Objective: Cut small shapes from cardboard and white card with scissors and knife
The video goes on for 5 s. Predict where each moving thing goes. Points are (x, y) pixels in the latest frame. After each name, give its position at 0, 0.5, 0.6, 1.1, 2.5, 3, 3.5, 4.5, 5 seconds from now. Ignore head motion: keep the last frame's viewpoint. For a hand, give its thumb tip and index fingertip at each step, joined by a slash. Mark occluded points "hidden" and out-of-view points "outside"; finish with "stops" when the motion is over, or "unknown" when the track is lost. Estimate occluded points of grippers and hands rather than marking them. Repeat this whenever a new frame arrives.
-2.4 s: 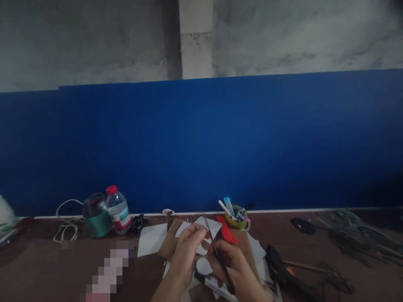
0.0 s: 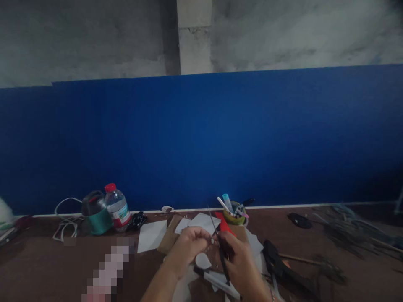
tiny card cutout: (212, 240) (207, 231) (207, 232) (207, 232) (207, 233) (208, 233) (207, 232) (204, 235) (204, 237)
left hand: (209, 244)/(211, 244) (205, 229)/(205, 232) (205, 229)/(205, 233) (207, 230)/(205, 235) (207, 230)/(205, 234) (206, 230)/(206, 234) (206, 230)/(205, 233) (203, 236)/(203, 238) (202, 239)/(202, 241)
right hand: (216, 250)/(214, 248) (205, 251)/(208, 249) (203, 253)/(207, 250) (203, 255)/(207, 253) (205, 256)/(210, 257) (205, 255)/(211, 256) (204, 254)/(209, 257) (210, 266)/(209, 261) (211, 270)/(212, 264)

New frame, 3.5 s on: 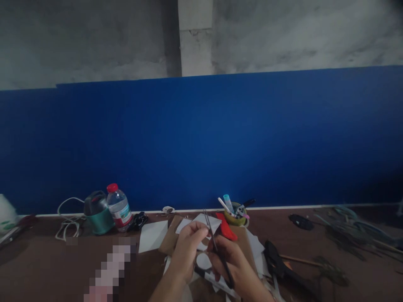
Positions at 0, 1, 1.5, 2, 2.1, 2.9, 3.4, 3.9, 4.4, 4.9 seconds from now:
black-handled scissors: (216, 249) (218, 252) (218, 253) (220, 253) (223, 246) (222, 244) (222, 244) (223, 243) (215, 252) (215, 252)
tiny card cutout: (208, 232) (205, 235) (205, 237) (206, 239) (209, 241) (213, 238) (214, 237) (214, 236) (211, 233) (211, 233)
left hand: (207, 230)/(207, 234) (205, 236)/(205, 238) (203, 239)/(203, 241) (205, 239)/(205, 241) (206, 241)/(207, 242) (215, 242)/(213, 243) (215, 246)/(215, 243) (213, 240)/(212, 238) (211, 232)/(209, 238) (210, 231)/(209, 240)
right hand: (205, 254)/(210, 257) (211, 267)/(210, 261) (212, 270)/(213, 265) (213, 264)/(214, 261) (214, 256)/(212, 248) (219, 244)/(219, 248) (221, 248)/(218, 246) (219, 244)/(216, 241) (203, 253)/(203, 247) (203, 256)/(203, 248)

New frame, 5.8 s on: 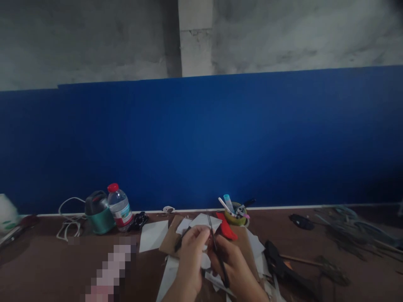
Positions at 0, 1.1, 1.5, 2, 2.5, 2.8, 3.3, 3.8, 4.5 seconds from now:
black-handled scissors: (216, 249) (217, 249) (217, 249) (217, 249) (217, 250) (217, 250) (217, 250) (218, 250) (236, 231)
left hand: (210, 229)/(210, 234) (211, 230)/(209, 235) (209, 231)/(208, 234) (206, 229)/(206, 233) (207, 233)/(209, 236) (207, 233)/(208, 236) (205, 232)/(205, 235) (204, 232)/(204, 235) (220, 247)/(222, 249)
right hand: (206, 253)/(212, 256) (206, 253)/(210, 254) (206, 253)/(212, 258) (206, 254)/(212, 259) (207, 257)/(211, 259) (207, 258)/(212, 260) (207, 258)/(211, 257) (207, 260)/(211, 259) (228, 231)/(228, 229)

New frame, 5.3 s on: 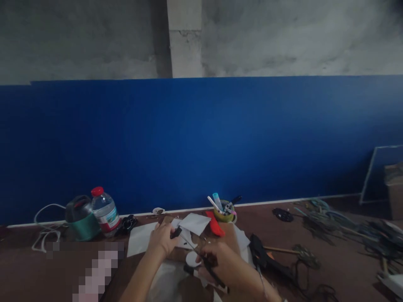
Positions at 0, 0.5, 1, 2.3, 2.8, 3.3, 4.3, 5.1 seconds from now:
black-handled scissors: (204, 260) (213, 231) (221, 227) (213, 239) (203, 248) (203, 251) hidden (219, 227)
white card strip: (176, 223) (186, 230) (199, 226) (189, 227) (183, 238) (171, 244) (188, 228) (176, 224)
left hand: (174, 238)/(174, 236) (182, 231)/(187, 233) (193, 229)/(192, 224) (191, 229)/(195, 228) (173, 217)/(192, 217) (177, 221)/(181, 215) (193, 226)/(191, 215) (173, 224)/(178, 222)
right hand: (204, 275)/(198, 269) (204, 234)/(205, 237) (209, 233)/(213, 223) (202, 245)/(204, 245) (193, 255)/(201, 262) (194, 256)/(195, 259) unknown

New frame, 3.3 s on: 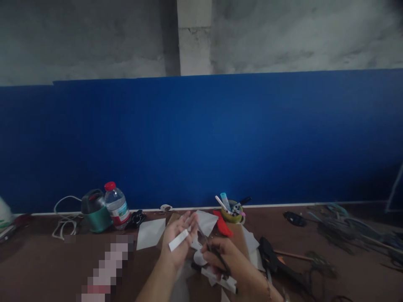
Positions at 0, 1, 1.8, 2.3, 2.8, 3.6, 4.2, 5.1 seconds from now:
black-handled scissors: (211, 249) hidden (228, 227) stops
white card strip: (179, 240) (197, 225) (184, 220) hidden hidden (182, 222) stops
small white card sheet with dark back: (205, 222) (205, 222) (205, 222) (205, 222) (192, 207) (150, 232) (152, 234) (154, 234)
square white card sheet: (150, 234) (150, 234) (150, 234) (150, 234) (150, 234) (155, 225) (158, 224) (163, 222)
left hand: (185, 218)/(189, 212) (201, 224)/(199, 213) (180, 220)/(186, 219) (197, 234)/(194, 225) (182, 204)/(184, 207) (139, 221)/(141, 219) (142, 220)/(143, 219) (197, 257)/(207, 251)

